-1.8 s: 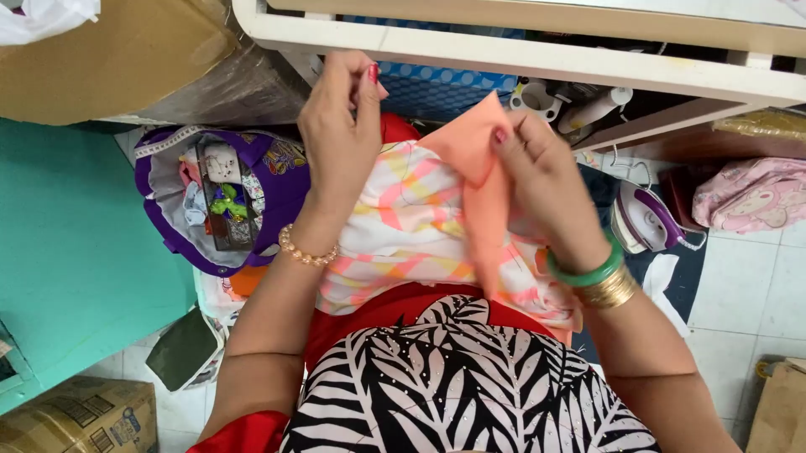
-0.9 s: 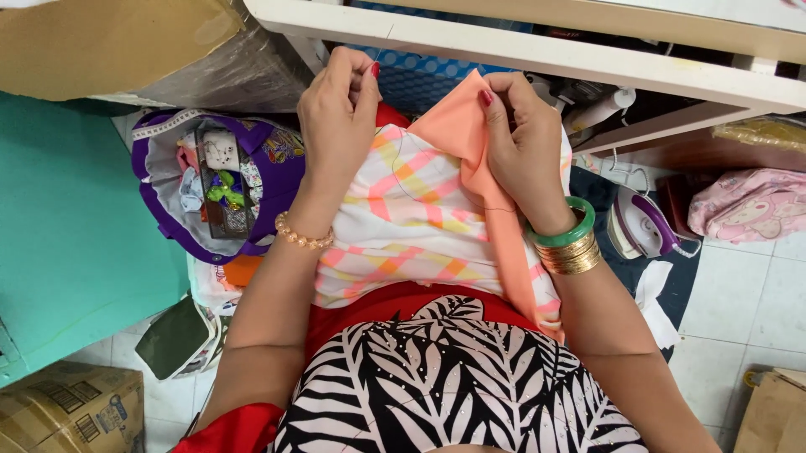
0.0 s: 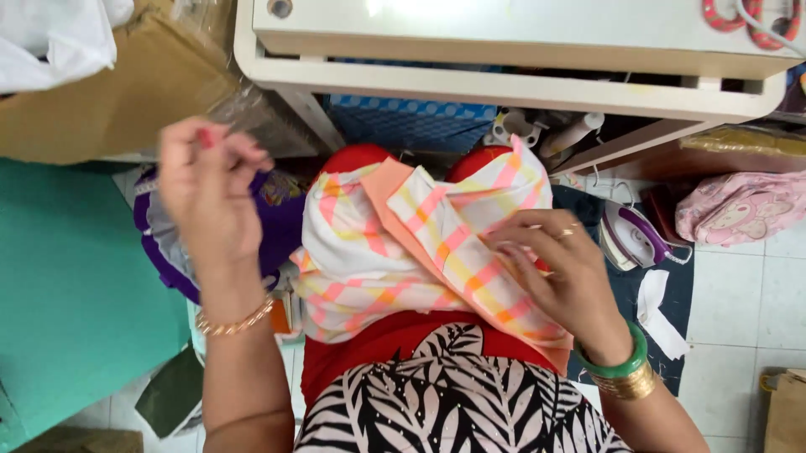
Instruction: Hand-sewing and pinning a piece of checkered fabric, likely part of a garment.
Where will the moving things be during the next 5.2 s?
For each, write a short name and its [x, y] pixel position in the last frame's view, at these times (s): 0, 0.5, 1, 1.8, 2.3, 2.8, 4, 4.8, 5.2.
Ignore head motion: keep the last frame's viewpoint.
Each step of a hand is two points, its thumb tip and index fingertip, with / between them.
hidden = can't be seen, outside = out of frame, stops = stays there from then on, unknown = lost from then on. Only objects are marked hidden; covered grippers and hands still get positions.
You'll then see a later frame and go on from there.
checkered fabric garment with peach trim: [422, 245] [422, 245] [422, 245] [441, 261] [478, 302] [476, 302] [519, 278] [515, 268] [510, 290]
right hand: [497, 249]/[490, 239] [469, 281]/[464, 262] [516, 289]/[519, 274] [543, 335]/[558, 332] [577, 238]/[594, 222] [544, 368]/[571, 341] [700, 257]/[687, 251] [568, 328]/[561, 298] [605, 358]/[597, 337]

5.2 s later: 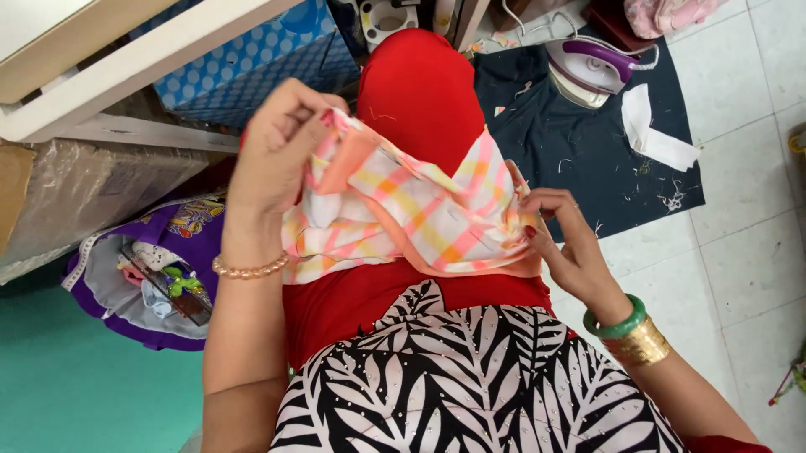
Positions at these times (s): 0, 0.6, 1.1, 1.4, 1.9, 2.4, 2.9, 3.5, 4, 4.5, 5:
checkered fabric garment with peach trim: [409, 208] [391, 197] [384, 195] [380, 193] [382, 205] [384, 162] [389, 160] [400, 185] [408, 175] stops
sewing needle with dark thread: hidden hidden [263, 80] [258, 95] [259, 78] [260, 63] [290, 70] [327, 78] [345, 64] [348, 68] [331, 48]
left hand: [334, 119]/[333, 115] [268, 105]/[265, 107] [262, 106]/[260, 108] [258, 112]/[258, 113] [227, 153]/[223, 154] [260, 85]/[260, 91] [290, 71]/[286, 75] [323, 99]/[320, 104] [337, 90]/[333, 91] [338, 93]/[333, 96] [328, 100]/[325, 99]
right hand: [533, 228]/[523, 209] [517, 250]/[520, 232] [501, 259]/[499, 235] [555, 232]/[545, 227] [488, 156]/[493, 140] [515, 181]/[535, 141] [474, 233]/[473, 197] [456, 263]/[447, 271] [407, 254]/[403, 224] [532, 132]/[532, 136] [569, 87]/[495, 110]

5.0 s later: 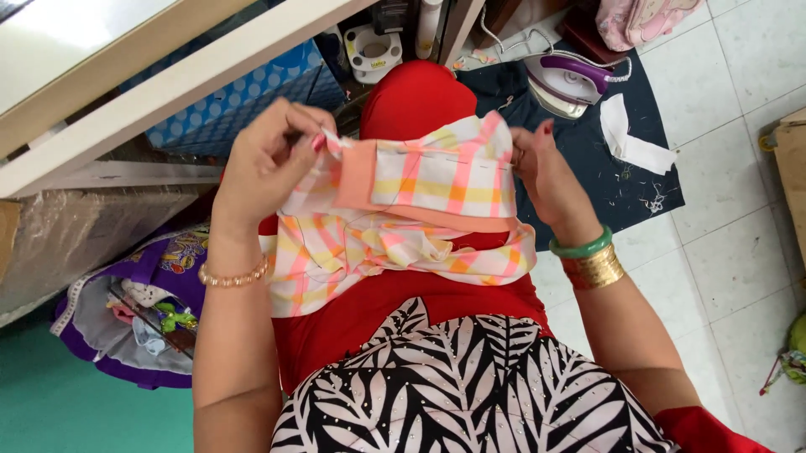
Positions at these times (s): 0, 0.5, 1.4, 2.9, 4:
checkered fabric garment with peach trim: [403, 208] [389, 186] [387, 182] [384, 178] [380, 148]
sewing needle with dark thread: [324, 95] [305, 77] [297, 104] [281, 88] outside
left hand: [324, 145]/[321, 144] [298, 98]/[300, 100] [292, 117]/[297, 115] [275, 97]/[286, 103] [284, 18]/[288, 26]
right hand: [556, 121]/[485, 141] [515, 72]/[524, 46] [485, 160]/[486, 153] [512, 209]/[500, 212] [544, 106]/[547, 113]

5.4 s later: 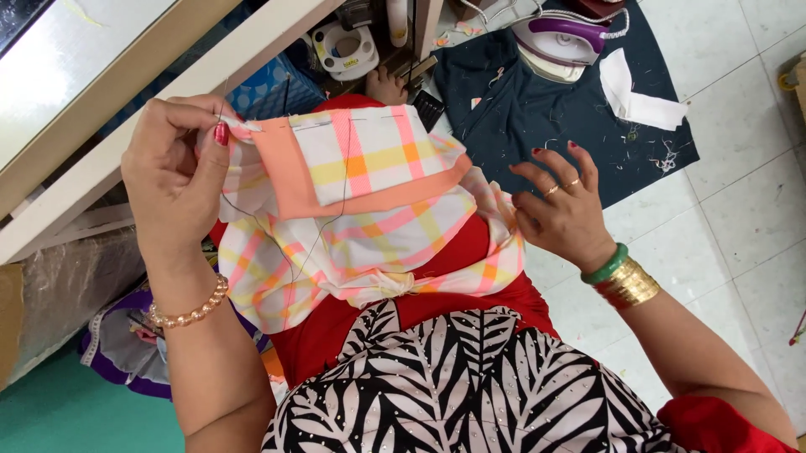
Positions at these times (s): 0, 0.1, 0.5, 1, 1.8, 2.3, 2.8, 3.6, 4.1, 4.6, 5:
checkered fabric garment with peach trim: [365, 214] [365, 216] [357, 221] [363, 222] [381, 233] [378, 242] [381, 235] [377, 237] [368, 227] [362, 226] [360, 233]
sewing needle with dark thread: [222, 111] [223, 109] [233, 159] [276, 129] [279, 178] [273, 206] [255, 206] [234, 206] [249, 177] [243, 169] [243, 165]
left hand: [218, 125]/[218, 128] [217, 126]/[218, 127] [226, 173]/[243, 173] [270, 145]/[277, 146] [283, 192]/[284, 190] [272, 216]/[281, 216] [250, 211]/[261, 213] [229, 215]/[236, 212] [235, 196]/[244, 193] [228, 188]/[242, 187] [232, 183]/[242, 182]
right hand: [515, 193]/[526, 207] [529, 187]/[518, 197] [421, 289]/[422, 256] [456, 261]/[431, 257] [455, 189]/[449, 139] [455, 196]/[467, 181] [488, 182]/[494, 139] [475, 201]/[464, 185] [462, 177]/[463, 162] [470, 245]/[459, 221] [449, 209]/[447, 170]

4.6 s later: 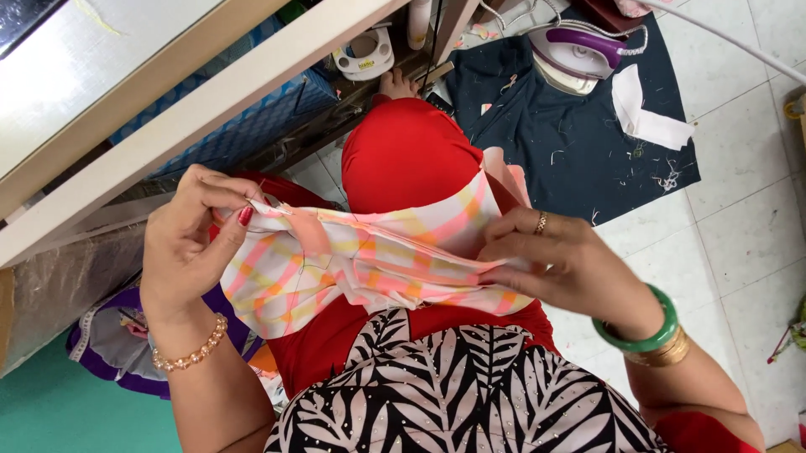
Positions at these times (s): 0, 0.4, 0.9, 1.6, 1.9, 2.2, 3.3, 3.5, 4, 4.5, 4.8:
checkered fabric garment with peach trim: [380, 258] [377, 263] [382, 262] [370, 256] [360, 258] stops
sewing needle with dark thread: [258, 189] [258, 184] [255, 184] [251, 183] [248, 186] [250, 184] [252, 186] [251, 187] [250, 188] [243, 188] [238, 183]
left hand: [242, 209]/[256, 208] [246, 204]/[256, 203] [240, 205]/[250, 204] [240, 200]/[250, 200] [238, 199]/[251, 200] [240, 196]/[250, 197] [242, 198]/[251, 198] [241, 198]/[252, 197] [241, 200]/[250, 198] [234, 200]/[245, 197] [229, 196]/[241, 191]
right hand: [491, 285]/[480, 259] [469, 243]/[473, 206] [495, 231]/[491, 222] [486, 205]/[485, 187] [482, 193]/[492, 172] [500, 189]/[497, 176] [526, 179]/[528, 172] [520, 174]/[523, 166] [516, 189]/[513, 175] [509, 244]/[502, 226] [498, 230]/[491, 226]

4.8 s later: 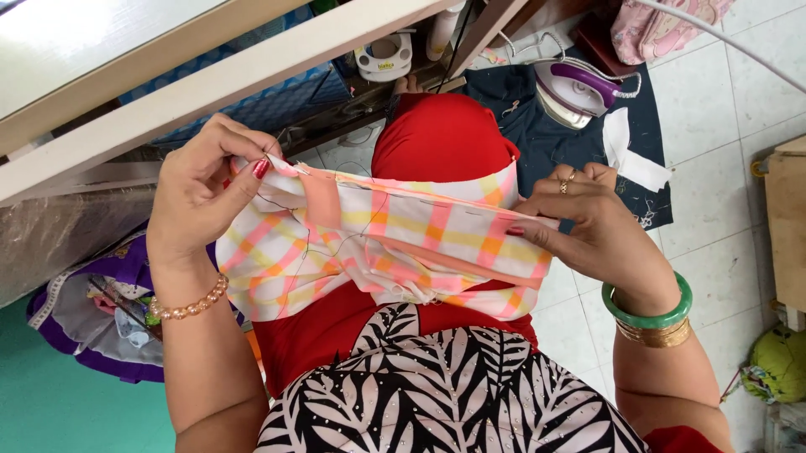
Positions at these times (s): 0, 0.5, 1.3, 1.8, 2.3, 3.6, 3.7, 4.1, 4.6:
checkered fabric garment with peach trim: [380, 239] [378, 234] [379, 234] [391, 237] [401, 236] [410, 239] [412, 239] [403, 237] [389, 234]
right hand: [515, 229]/[507, 226] [518, 203]/[510, 198] [512, 192]/[512, 181] [532, 177]/[525, 164] [540, 177]/[536, 167] [541, 183]/[549, 176] [547, 180]/[557, 173] [551, 180]/[525, 155] [554, 167]/[534, 144]

